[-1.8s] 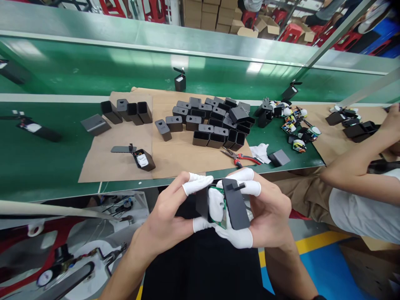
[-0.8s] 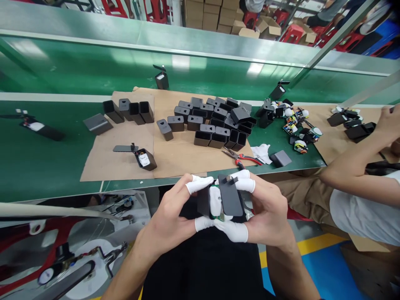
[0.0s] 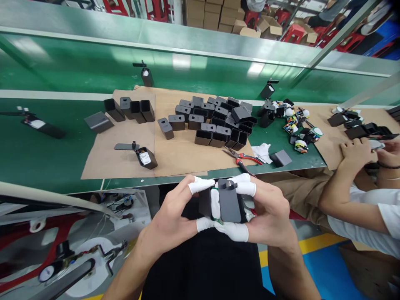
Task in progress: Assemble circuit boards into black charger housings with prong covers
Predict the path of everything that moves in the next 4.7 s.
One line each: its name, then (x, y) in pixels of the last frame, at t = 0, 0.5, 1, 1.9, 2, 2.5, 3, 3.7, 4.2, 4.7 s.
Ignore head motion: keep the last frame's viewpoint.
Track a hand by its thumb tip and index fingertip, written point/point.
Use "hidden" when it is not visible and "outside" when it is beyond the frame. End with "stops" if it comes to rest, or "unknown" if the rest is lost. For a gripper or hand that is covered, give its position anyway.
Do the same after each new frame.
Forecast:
black charger housing: (205, 203) (208, 204) (208, 203) (207, 203) (207, 203) (207, 203) (209, 203) (213, 212) (217, 209) (222, 205)
green circuit board with black prong cover: (224, 203) (235, 206) (230, 206) (226, 203) (226, 203) (227, 203) (228, 202) (235, 215) (229, 208) (235, 191)
left hand: (218, 223)/(217, 185) (220, 222)/(219, 186) (221, 219)/(221, 183) (218, 219)/(218, 184) (218, 220)/(218, 184) (219, 218)/(219, 183) (219, 217)/(220, 183) (220, 227)/(215, 197) unknown
right hand: (217, 224)/(222, 190) (229, 226)/(235, 190) (225, 226)/(230, 193) (221, 226)/(224, 190) (221, 225)/(224, 191) (222, 225)/(224, 188) (222, 223)/(226, 188) (229, 255)/(230, 207) (224, 246)/(225, 201) (225, 231)/(245, 187)

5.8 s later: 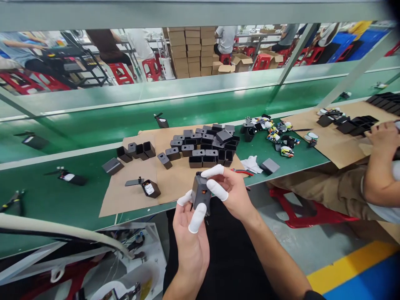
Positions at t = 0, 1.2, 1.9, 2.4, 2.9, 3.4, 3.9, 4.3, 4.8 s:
black charger housing: (200, 195) (191, 195) (189, 185) (189, 189) stops
green circuit board with black prong cover: (204, 188) (196, 192) (192, 183) (192, 186) (196, 186) (200, 187) (199, 187) (200, 188) (198, 190)
left hand: (202, 202)/(193, 194) (188, 199)/(189, 189) (184, 193)/(189, 187) (186, 191)/(190, 187) (181, 192)/(189, 189) (184, 193)/(192, 189) stops
right hand: (205, 182)/(203, 178) (190, 198)/(195, 175) (189, 188)/(195, 170) (192, 191)/(188, 181) (194, 193)/(191, 181) (200, 194)/(201, 183) (200, 196)/(203, 184) stops

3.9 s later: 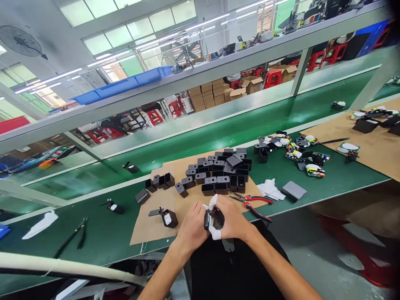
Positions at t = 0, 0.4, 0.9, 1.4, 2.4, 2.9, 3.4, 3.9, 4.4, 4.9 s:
black charger housing: (207, 219) (208, 220) (205, 221) (206, 220) (208, 224) (204, 223) (188, 213) (197, 222) (194, 230) (199, 226)
green circuit board with black prong cover: (212, 217) (213, 218) (212, 221) (213, 220) (217, 220) (215, 218) (193, 207) (207, 217) (206, 226) (210, 224)
red-handled pliers: (249, 201) (249, 201) (249, 201) (249, 201) (249, 201) (249, 201) (249, 199) (245, 228) (231, 235) (231, 231)
left hand: (200, 224)/(206, 220) (201, 224)/(207, 220) (199, 226)/(205, 221) (205, 225)/(205, 221) (209, 228)/(208, 226) (211, 228)/(205, 222) (197, 208)/(194, 206) (198, 219)/(197, 215) (194, 221)/(195, 221) (198, 221)/(202, 219)
right hand: (214, 227)/(214, 214) (214, 228)/(215, 215) (214, 226)/(216, 216) (209, 223)/(208, 219) (211, 227)/(210, 223) (210, 224)/(208, 215) (245, 206)/(254, 209) (240, 237)/(254, 248) (225, 244)/(238, 253) (225, 237)/(227, 233)

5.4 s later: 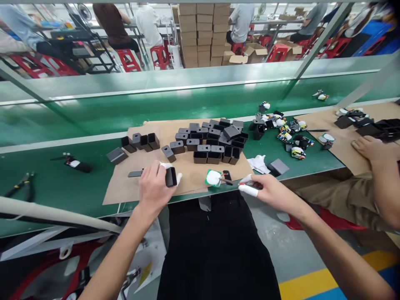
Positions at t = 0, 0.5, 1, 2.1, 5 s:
black charger housing: (171, 177) (185, 172) (183, 171) (178, 168) (179, 173)
red-handled pliers: (245, 183) (234, 176) (257, 176) (257, 152) outside
black charger housing: (231, 132) (231, 132) (231, 132) (231, 132) (222, 208)
left hand: (182, 172)/(175, 171) (193, 171)/(186, 168) (193, 170)/(182, 163) (188, 177)/(196, 172) (243, 200)/(233, 200)
right hand: (237, 188)/(237, 189) (231, 175)/(251, 181) (258, 176)/(272, 186) (247, 149)/(246, 145) (296, 127)/(280, 127)

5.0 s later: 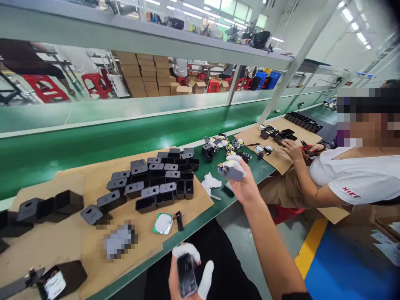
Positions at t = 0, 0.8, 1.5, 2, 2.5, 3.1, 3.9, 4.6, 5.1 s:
black charger housing: (186, 275) (157, 275) (170, 274) (166, 271) (162, 269) (174, 264) (171, 271) (176, 269) (176, 262)
green circuit board with black prong cover: (233, 171) (169, 265) (184, 259) (179, 270) (170, 287) outside (166, 298) (168, 291) (166, 278)
left hand: (206, 256)/(195, 259) (157, 262)/(164, 263) (155, 297)/(162, 265) unknown
right hand: (231, 160)/(222, 157) outside/(168, 246) (190, 273)/(184, 237) (127, 223)/(129, 176) outside/(167, 257) outside/(169, 270) outside/(161, 270) outside/(161, 273) outside/(158, 269)

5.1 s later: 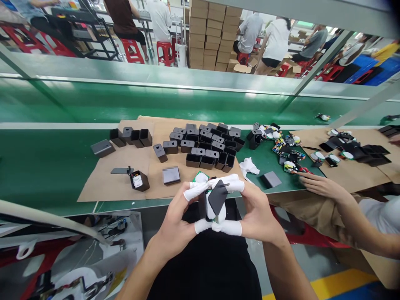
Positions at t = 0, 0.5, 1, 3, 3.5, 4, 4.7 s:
black charger housing: (208, 206) (210, 201) (197, 196) (200, 235) (165, 204) (168, 194) (172, 203)
green circuit board with black prong cover: (216, 203) (210, 194) (209, 165) (202, 204) (157, 186) (174, 190) (186, 195)
left hand: (216, 220)/(212, 186) (209, 216)/(206, 185) (177, 180)/(203, 177) (194, 286)/(184, 217) (174, 209)/(154, 196) (178, 200)/(147, 197) (180, 206)/(162, 201)
right hand: (212, 229)/(216, 192) (212, 233)/(213, 184) (205, 214)/(211, 180) (209, 243)/(212, 210) (214, 199)/(217, 186) (219, 183)/(221, 175) (199, 220)/(193, 220)

